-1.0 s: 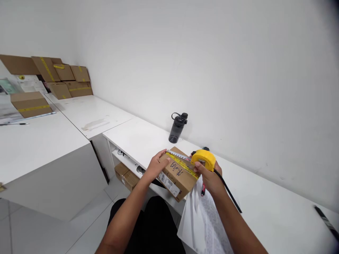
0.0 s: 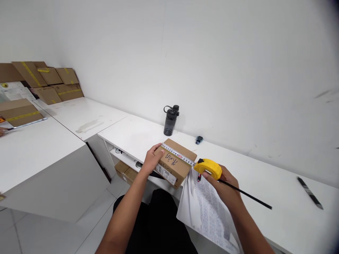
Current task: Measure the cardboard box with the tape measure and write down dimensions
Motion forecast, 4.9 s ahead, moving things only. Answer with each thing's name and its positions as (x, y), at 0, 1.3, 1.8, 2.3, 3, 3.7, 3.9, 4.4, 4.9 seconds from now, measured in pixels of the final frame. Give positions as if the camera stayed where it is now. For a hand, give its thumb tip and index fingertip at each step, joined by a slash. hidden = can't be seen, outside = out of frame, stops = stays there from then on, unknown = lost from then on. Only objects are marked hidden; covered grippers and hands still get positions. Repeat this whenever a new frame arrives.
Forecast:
red pen: (200, 176) (220, 160) (232, 165) (244, 171) (243, 170) (244, 171) (244, 171) (245, 171) (233, 179)
right hand: (202, 172)/(207, 163) (218, 162)/(216, 160) unknown

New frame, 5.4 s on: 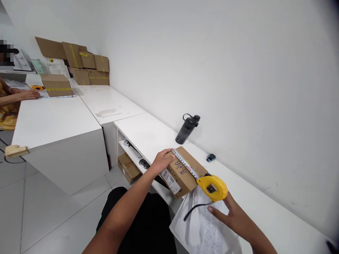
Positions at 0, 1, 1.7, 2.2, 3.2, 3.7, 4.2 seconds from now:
small cardboard box with yellow tape and label: (183, 171) (179, 173) (176, 159) (174, 165) (179, 161) (178, 161) hidden
yellow tape measure: (212, 188) (176, 145) (191, 143) (185, 146) (207, 170) (204, 161) (175, 140)
left hand: (176, 157)/(175, 150) (174, 154)/(172, 147) (172, 145)/(170, 138) (175, 153)/(173, 143) stops
right hand: (211, 207)/(212, 181) (174, 149)/(180, 142) (187, 145)/(194, 145) (184, 150)/(190, 145) (205, 174)/(210, 168) (201, 166)/(207, 160) (173, 145)/(178, 143)

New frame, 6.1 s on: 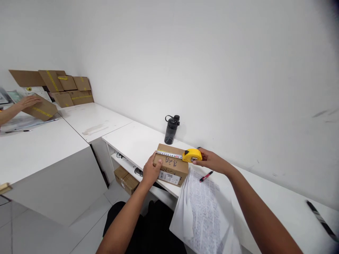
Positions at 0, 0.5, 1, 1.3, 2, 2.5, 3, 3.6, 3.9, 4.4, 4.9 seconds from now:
small cardboard box with yellow tape and label: (171, 165) (172, 170) (166, 162) (157, 158) (155, 164) (155, 164) (155, 160) stops
yellow tape measure: (192, 155) (158, 149) (182, 145) (174, 148) (147, 142) (147, 142) (162, 146) (177, 150) stops
left hand: (159, 160)/(157, 150) (159, 161)/(157, 154) (151, 157)/(151, 151) (138, 162)/(143, 162) (146, 153)/(143, 145) stops
right hand: (194, 161)/(193, 156) (159, 153)/(162, 150) (181, 149)/(182, 144) (173, 152)/(174, 147) (147, 146)/(149, 142) (147, 146)/(149, 142) (163, 151)/(164, 146) (178, 155)/(177, 150) (178, 155)/(177, 146) (176, 155)/(177, 139) (178, 154)/(178, 141)

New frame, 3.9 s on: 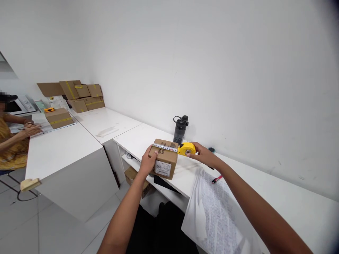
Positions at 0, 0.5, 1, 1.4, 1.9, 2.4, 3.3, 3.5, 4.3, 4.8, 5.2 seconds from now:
small cardboard box with yellow tape and label: (164, 158) (165, 159) (164, 158) (164, 158) (164, 159) (165, 163) (164, 150) stops
yellow tape measure: (187, 149) (187, 149) (187, 149) (187, 151) (184, 147) (160, 143) (218, 186) (213, 185) (216, 189) stops
red pen: (218, 179) (218, 179) (218, 179) (218, 179) (218, 179) (218, 179) (218, 179) (229, 173) (269, 190) stops
left hand: (156, 151)/(153, 144) (156, 151)/(153, 145) (156, 151)/(153, 145) (156, 151)/(153, 145) (156, 151)/(153, 145) (156, 152)/(154, 145) (215, 184)/(205, 172) (217, 180)/(204, 170) (220, 184)/(206, 177) (220, 184)/(205, 177) (219, 182)/(208, 175)
right hand: (188, 154)/(186, 145) (185, 154)/(187, 138) (188, 153)/(188, 140) (188, 152)/(187, 146) (183, 149)/(181, 142) (160, 145)/(159, 139) (237, 190)/(220, 179) (232, 176)/(225, 172) (245, 178)/(246, 190) (244, 181)/(243, 189) (243, 181)/(248, 193)

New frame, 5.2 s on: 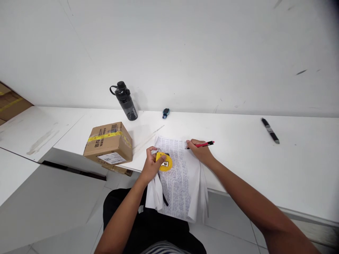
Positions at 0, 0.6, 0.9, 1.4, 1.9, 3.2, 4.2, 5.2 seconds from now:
yellow tape measure: (164, 162) (163, 161) (163, 161) (163, 161) (163, 161) (163, 160) (100, 172) (120, 135)
red pen: (202, 145) (202, 144) (203, 144) (204, 143) (205, 142) (206, 142) hidden (156, 150)
left hand: (164, 156)/(157, 151) (163, 155)/(161, 149) (164, 154)/(162, 150) (163, 155)/(163, 152) (163, 155)/(160, 149) (163, 154)/(155, 152) (84, 174)/(96, 173) (88, 146)/(89, 147)
right hand: (187, 141)/(192, 150) (189, 141)/(191, 149) (190, 140)/(191, 148) (190, 140)/(192, 148) (192, 138)/(193, 147) (195, 134)/(190, 141) (101, 180)/(95, 168) (121, 140)/(115, 131)

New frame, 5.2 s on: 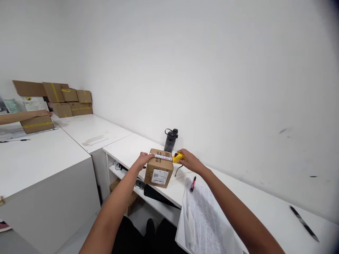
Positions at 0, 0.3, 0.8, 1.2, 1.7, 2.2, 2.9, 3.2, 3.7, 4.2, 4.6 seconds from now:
small cardboard box with yellow tape and label: (159, 168) (159, 168) (159, 168) (159, 168) (159, 168) (159, 168) (152, 163) (155, 169) stops
yellow tape measure: (179, 157) (178, 156) (164, 192) (158, 171) (174, 179) (204, 198) (199, 181) (169, 161) (161, 156) (174, 159) (173, 160)
left hand: (155, 154)/(149, 156) (153, 151)/(148, 154) (166, 139)/(164, 141) (165, 149)/(160, 153) (172, 150)/(168, 155) (202, 176)/(191, 182) (153, 169)/(148, 151) (150, 175)/(138, 160) (152, 157)/(148, 161) (145, 157)/(140, 159) (146, 158)/(144, 163)
right hand: (179, 161)/(177, 153) (180, 160)/(176, 153) (165, 186)/(163, 179) (160, 169)/(158, 163) (171, 180)/(178, 172) (194, 196)/(226, 202) (201, 179)/(199, 175) (168, 166)/(166, 156) (162, 160)/(157, 147) (176, 162)/(171, 154) (175, 163)/(171, 154)

